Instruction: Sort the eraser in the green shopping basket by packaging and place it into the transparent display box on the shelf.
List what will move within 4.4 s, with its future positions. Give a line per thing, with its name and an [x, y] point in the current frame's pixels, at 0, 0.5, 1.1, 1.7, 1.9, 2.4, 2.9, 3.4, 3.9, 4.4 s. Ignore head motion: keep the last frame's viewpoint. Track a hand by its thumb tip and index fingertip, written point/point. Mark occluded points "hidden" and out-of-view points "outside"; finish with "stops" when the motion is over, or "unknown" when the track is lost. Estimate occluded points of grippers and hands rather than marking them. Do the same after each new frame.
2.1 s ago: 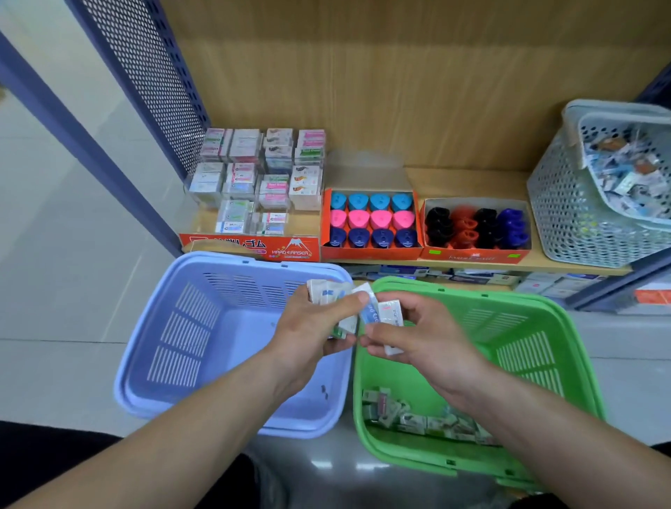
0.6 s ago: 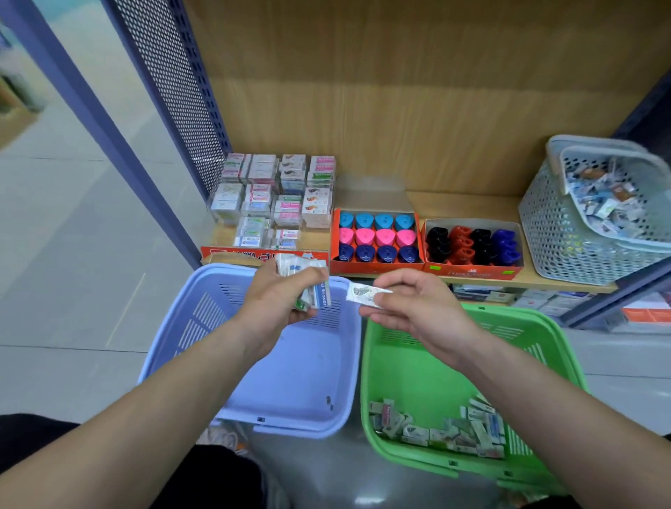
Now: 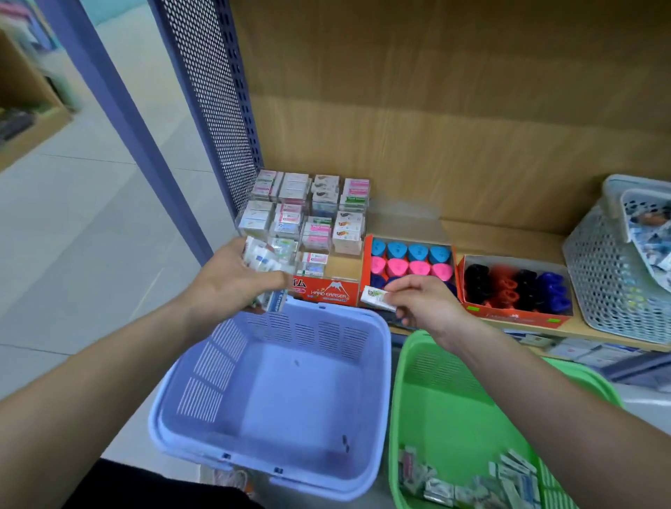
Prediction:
handful of packaged erasers: [262, 262] [272, 243] [268, 240] [287, 236] [283, 238] [272, 242] [263, 234] [265, 234] [260, 227] [268, 221]
white eraser with green feather print: [377, 299] [342, 260] [341, 269] stops
eraser with dark blue sleeve: [276, 299] [282, 277] [283, 269] [310, 252] [318, 246] [354, 233] [324, 218] [318, 217] hidden hidden
left hand: [291, 279]/[278, 257] [298, 259]/[283, 240] [293, 250]/[283, 232] [319, 241]/[307, 234] [317, 245]/[300, 235] [294, 256]/[282, 238] [285, 247]/[272, 226] [286, 247]/[272, 230] [284, 233]/[271, 218] [297, 213]/[288, 207]
right hand: [385, 300]/[387, 295] [346, 259]/[342, 256] [346, 258]/[339, 254] [308, 257]/[311, 230] [319, 252]/[317, 236] [358, 242]/[359, 234] [331, 215]/[331, 208] [329, 211]/[325, 211] [312, 213]/[304, 204] [292, 235]/[288, 217]

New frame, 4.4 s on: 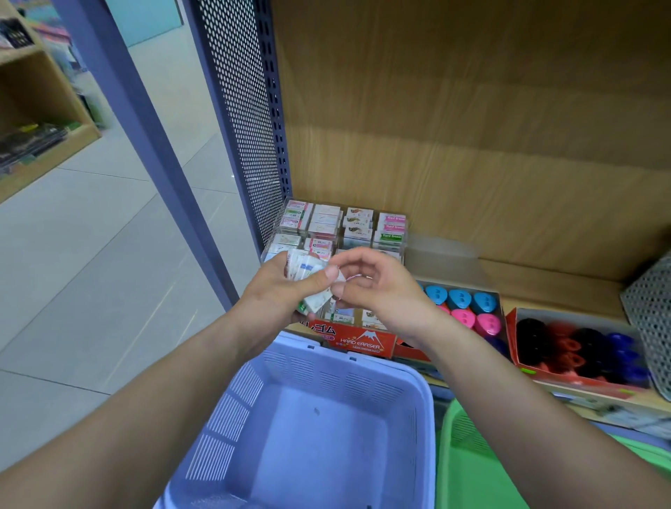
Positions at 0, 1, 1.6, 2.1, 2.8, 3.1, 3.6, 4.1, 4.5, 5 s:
handful of packaged erasers: [307, 273] [291, 272] [232, 268] [233, 269] [204, 270] [203, 269] [261, 270] [264, 278] [270, 281] [286, 279]
white eraser with pale sleeve: [327, 289] [394, 267] [322, 265] [285, 261] [273, 305] [270, 305] hidden hidden hidden hidden
eraser with green sleeve: hidden hidden hidden hidden hidden hidden [270, 289] [344, 278] [382, 288] [346, 272]
left hand: [344, 269]/[329, 255] [319, 284]/[310, 267] [260, 277]/[244, 265] [259, 279]/[243, 266] [231, 279]/[216, 267] [233, 280]/[217, 267] [279, 290]/[285, 267] [280, 298]/[283, 279] [287, 301]/[288, 283] [303, 289]/[302, 275]
right hand: [333, 289]/[329, 268] [396, 279]/[398, 268] [333, 270]/[336, 263] [294, 263]/[295, 255] [282, 286]/[278, 290] [274, 293]/[267, 294] [287, 274]/[280, 261] [342, 263]/[333, 264] [386, 282]/[375, 277] [348, 264]/[343, 265]

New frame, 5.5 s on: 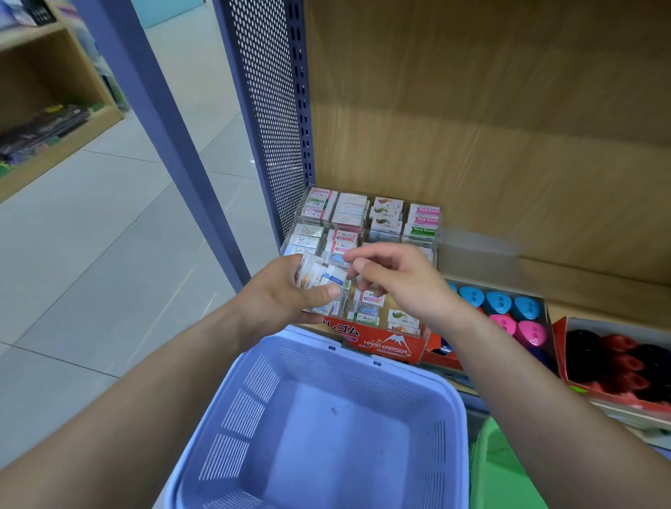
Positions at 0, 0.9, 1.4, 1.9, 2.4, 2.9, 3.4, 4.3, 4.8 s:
handful of packaged erasers: [320, 278] [311, 280] [309, 278] [297, 278] [311, 277] hidden hidden hidden hidden
white eraser with blue band: [333, 277] [400, 283] [412, 256] [369, 298] [370, 307] stops
white eraser with dark feather print: hidden hidden hidden hidden [319, 281] [352, 289] [418, 284] [400, 311] [400, 304]
left hand: [341, 290]/[342, 269] [330, 298]/[330, 276] [325, 296]/[327, 281] [312, 296]/[310, 286] [324, 295]/[324, 284] [350, 292]/[352, 283] [334, 292]/[342, 291] stops
right hand: [357, 261]/[344, 256] [398, 275]/[394, 268] [407, 272]/[411, 250] [368, 293]/[367, 291] [377, 293]/[361, 286] [358, 286]/[354, 284] [417, 286]/[417, 274] [410, 312]/[400, 303] [413, 307]/[398, 296]

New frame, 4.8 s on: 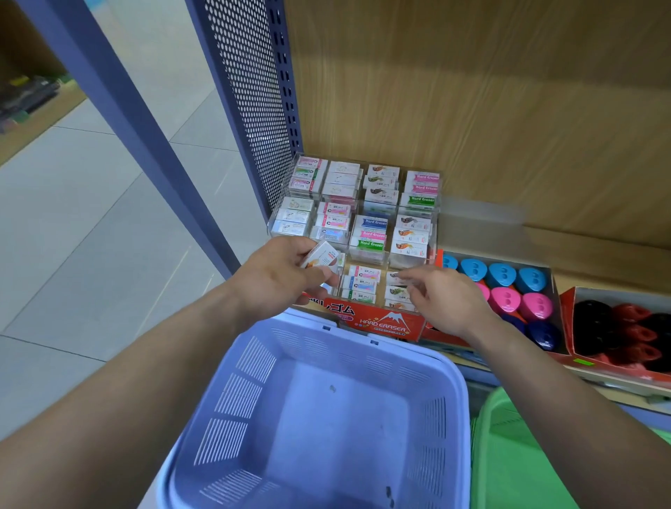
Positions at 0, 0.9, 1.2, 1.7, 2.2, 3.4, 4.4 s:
white eraser with orange feather print: [320, 257] [365, 269] [406, 275] [398, 279] stops
left hand: [328, 269]/[336, 268] [357, 278]/[350, 257] [354, 277]/[352, 263] [351, 285]/[349, 276] [404, 327]/[402, 317] outside/[474, 446] outside/[478, 451]
right hand: [411, 283]/[395, 272] [367, 272]/[366, 263] [411, 277]/[413, 271] [406, 287]/[394, 278] [465, 311]/[455, 294] outside outside

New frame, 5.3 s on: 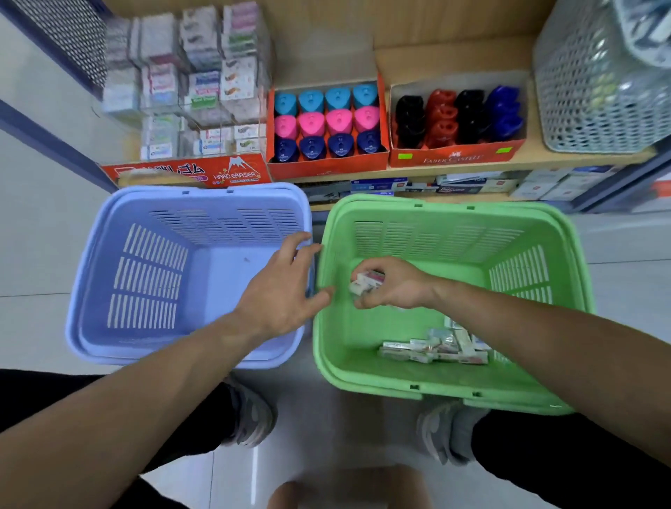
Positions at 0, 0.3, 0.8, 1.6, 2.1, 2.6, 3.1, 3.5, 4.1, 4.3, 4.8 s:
eraser with pink sleeve: [372, 277] [420, 239] [437, 232] [430, 216] [419, 232] [411, 245] [408, 216] [356, 185] [210, 143] [190, 128] [172, 72]
white eraser with red band: [360, 285] [388, 244] [406, 236] [381, 239] [383, 248] [374, 236] [364, 221] [289, 191] [106, 169] [83, 171] [77, 153]
eraser with light blue sleeve: hidden [372, 264] [380, 255] [370, 230] [373, 233] hidden hidden hidden hidden hidden [66, 145]
white eraser with green print: hidden [439, 273] [439, 274] [356, 326] [356, 326] [356, 326] [356, 326] [356, 326] [356, 326] hidden hidden
left hand: [333, 288]/[318, 243] [362, 239]/[363, 233] [385, 260]/[390, 256] [381, 236]/[385, 232] [385, 243]/[391, 235] [385, 229]/[395, 224] [376, 216]/[384, 206] [299, 197]/[307, 167] [118, 169]/[126, 148] [105, 171]/[103, 153] [90, 152]/[80, 130]
right hand: [355, 305]/[354, 285] [379, 277]/[377, 242] [394, 266]/[398, 233] [390, 254]/[399, 211] [401, 256]/[393, 217] [403, 241]/[396, 222] [405, 227]/[399, 211] [374, 195]/[365, 171] [246, 166]/[243, 144] [221, 139]/[221, 127] [197, 72]/[193, 63]

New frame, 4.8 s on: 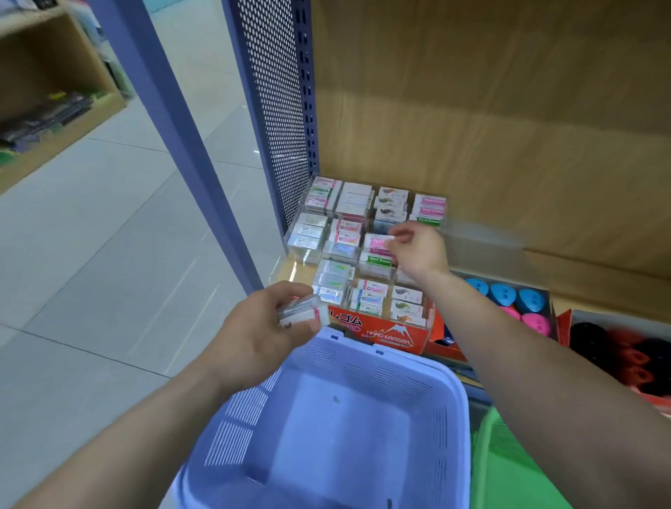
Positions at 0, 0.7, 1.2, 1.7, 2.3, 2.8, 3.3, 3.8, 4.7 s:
white eraser with red band: [304, 314] [322, 288] [349, 274] [360, 271] [387, 290] [410, 283] [409, 293] [426, 275] [371, 283]
eraser with light blue sleeve: [298, 304] [314, 280] [332, 303] [322, 288] [349, 291] [349, 295] [352, 295] [354, 295] [321, 294]
left hand: [316, 317]/[314, 293] [336, 292]/[328, 266] [342, 279]/[354, 270] [350, 292]/[356, 260] [364, 299]/[368, 270] [362, 299]/[367, 273] [363, 298]/[368, 274] [364, 298]/[369, 275] [330, 297]/[332, 277]
right hand: [388, 242]/[387, 234] [360, 257]/[344, 254] [367, 266]/[362, 260] [372, 277]/[363, 258] [388, 282]/[383, 264] [399, 283]/[389, 271] [401, 294]/[405, 278] [430, 295]/[425, 265] [374, 276]/[373, 270]

